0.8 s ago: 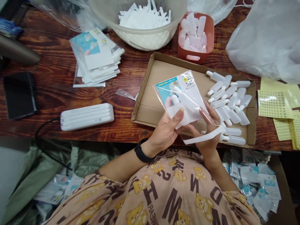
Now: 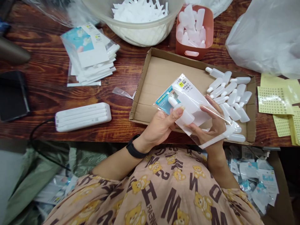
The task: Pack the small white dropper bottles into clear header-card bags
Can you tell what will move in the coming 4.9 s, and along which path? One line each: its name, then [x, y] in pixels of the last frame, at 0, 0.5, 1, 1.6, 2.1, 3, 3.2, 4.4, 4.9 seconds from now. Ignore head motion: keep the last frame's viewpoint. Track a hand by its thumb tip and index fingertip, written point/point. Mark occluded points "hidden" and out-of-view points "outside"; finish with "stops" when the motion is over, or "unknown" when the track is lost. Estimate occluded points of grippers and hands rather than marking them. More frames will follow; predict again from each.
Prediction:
clear header-card bag with dropper bottle: [192, 109] [193, 107] [190, 111] [192, 117] [192, 118] [194, 114] [190, 108] [168, 93] [166, 93]
white adhesive backing strip: [217, 139] [219, 136] [186, 140] [188, 137] [188, 138] [190, 141] [183, 139] hidden hidden
left hand: [189, 106]/[189, 92] [185, 108]/[186, 99] [188, 118]/[194, 113] [186, 115]/[188, 112] [186, 117]/[191, 108] [184, 125]/[193, 118] [184, 122]/[194, 114] [162, 102]/[172, 93] [160, 104]/[169, 95]
right hand: [187, 123]/[198, 106] [193, 122]/[210, 107] [196, 125]/[184, 118] [202, 127]/[202, 116] [201, 128]/[199, 118] [206, 128]/[205, 123] [185, 137]/[184, 135] [138, 28]/[150, 48] unknown

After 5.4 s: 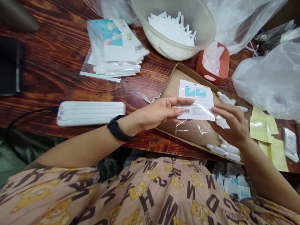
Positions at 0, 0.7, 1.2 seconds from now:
clear header-card bag with dropper bottle: [195, 106] [207, 132] [205, 136]
left hand: [186, 112]/[195, 102] [198, 134]/[207, 126] [200, 142]/[205, 131]
right hand: [212, 116]/[209, 110] [222, 142]/[219, 146] [218, 148]/[218, 147]

